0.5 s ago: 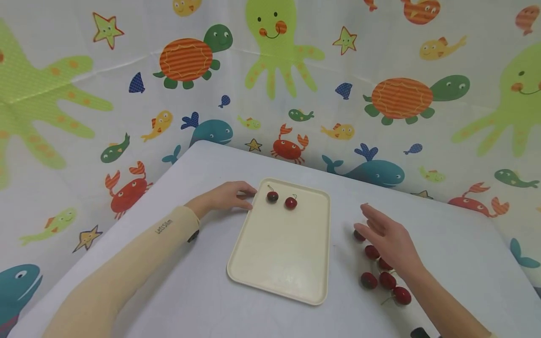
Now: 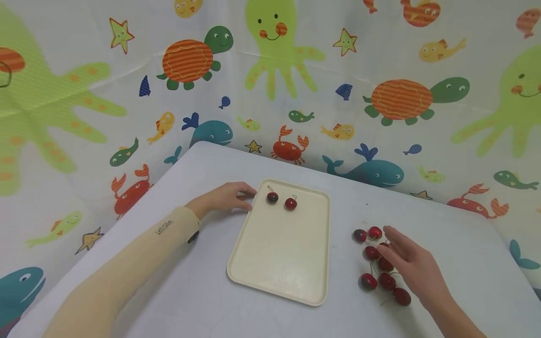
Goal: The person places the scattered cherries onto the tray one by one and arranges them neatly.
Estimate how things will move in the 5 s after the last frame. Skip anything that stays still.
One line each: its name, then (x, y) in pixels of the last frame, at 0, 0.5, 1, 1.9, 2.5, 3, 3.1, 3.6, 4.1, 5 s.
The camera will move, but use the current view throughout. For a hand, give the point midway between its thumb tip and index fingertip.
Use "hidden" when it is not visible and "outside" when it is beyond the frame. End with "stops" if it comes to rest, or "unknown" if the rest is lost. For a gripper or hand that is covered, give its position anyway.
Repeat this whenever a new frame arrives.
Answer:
red cherry with stem: (402, 296) (402, 296) (402, 296) (388, 283) (397, 292) (398, 293) (399, 292) (403, 281) (402, 267) (385, 227)
right hand: (379, 236) (396, 260) (394, 271) (380, 276) (390, 288) (392, 290) (392, 289) (397, 279) (398, 264) (382, 223)

